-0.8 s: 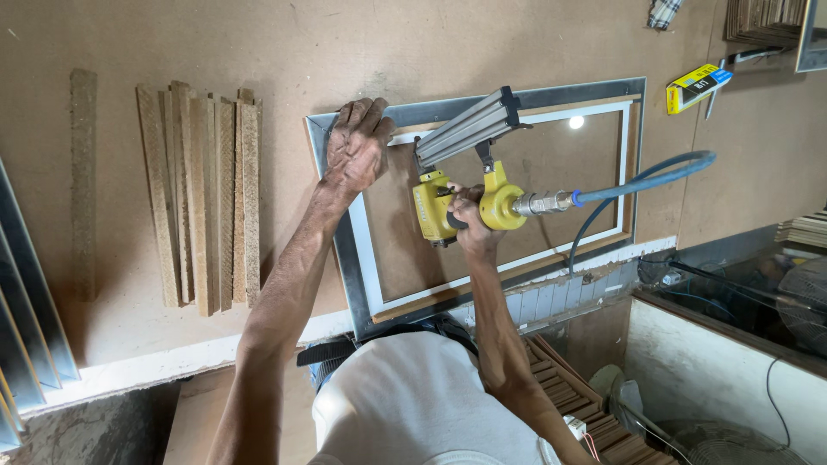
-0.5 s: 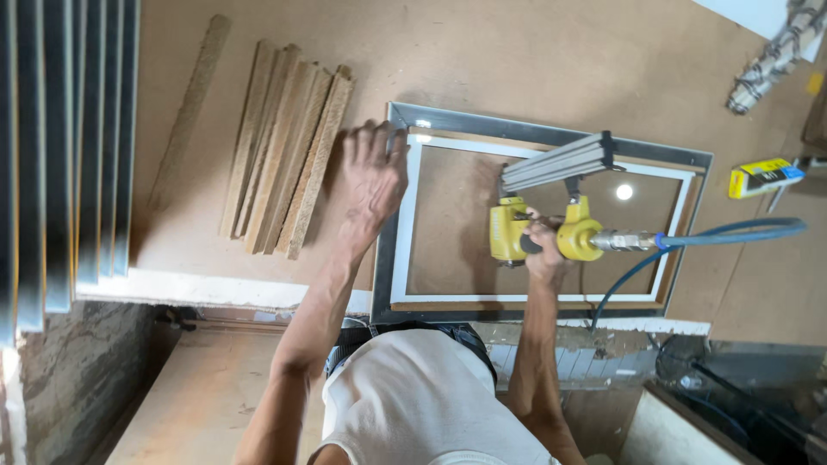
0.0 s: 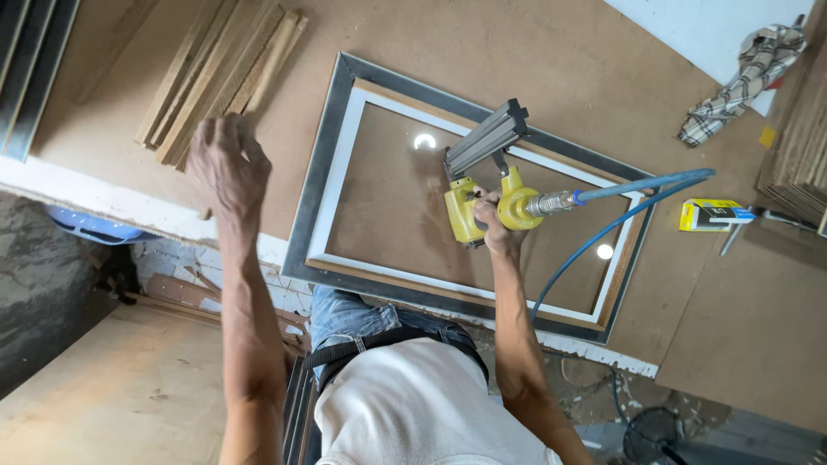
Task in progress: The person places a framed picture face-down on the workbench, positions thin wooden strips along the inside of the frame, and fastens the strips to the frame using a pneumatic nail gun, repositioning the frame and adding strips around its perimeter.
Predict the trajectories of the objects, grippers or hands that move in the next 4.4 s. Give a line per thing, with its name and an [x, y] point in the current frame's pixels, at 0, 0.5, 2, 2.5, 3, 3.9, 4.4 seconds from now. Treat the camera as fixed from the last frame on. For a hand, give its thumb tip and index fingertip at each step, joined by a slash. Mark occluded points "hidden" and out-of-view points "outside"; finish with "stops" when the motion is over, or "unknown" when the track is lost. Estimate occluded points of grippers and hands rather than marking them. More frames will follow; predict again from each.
yellow pneumatic nail gun with blue hose: [488, 194] [478, 184] [429, 118] [408, 191] [399, 200] [578, 257] [678, 302]
dark rectangular picture frame with glass and white border: [465, 200] [470, 212] [434, 204] [433, 218] [434, 220] [472, 206] [467, 272]
thin wooden strip: [253, 111] [330, 149] [346, 163] [344, 154] [342, 152] [337, 153] [280, 249]
left hand: [239, 129]/[242, 120] [326, 168]/[325, 155] [343, 172]/[337, 168] [331, 224]/[319, 212] [336, 221]/[319, 216] [328, 198]/[304, 169] [288, 287]/[277, 263]
right hand: [482, 204]/[492, 199] [474, 195]/[480, 192] [440, 140]/[447, 137] [421, 215]/[431, 214] [415, 222]/[416, 221] [576, 276]/[585, 265] [680, 306]/[693, 301]

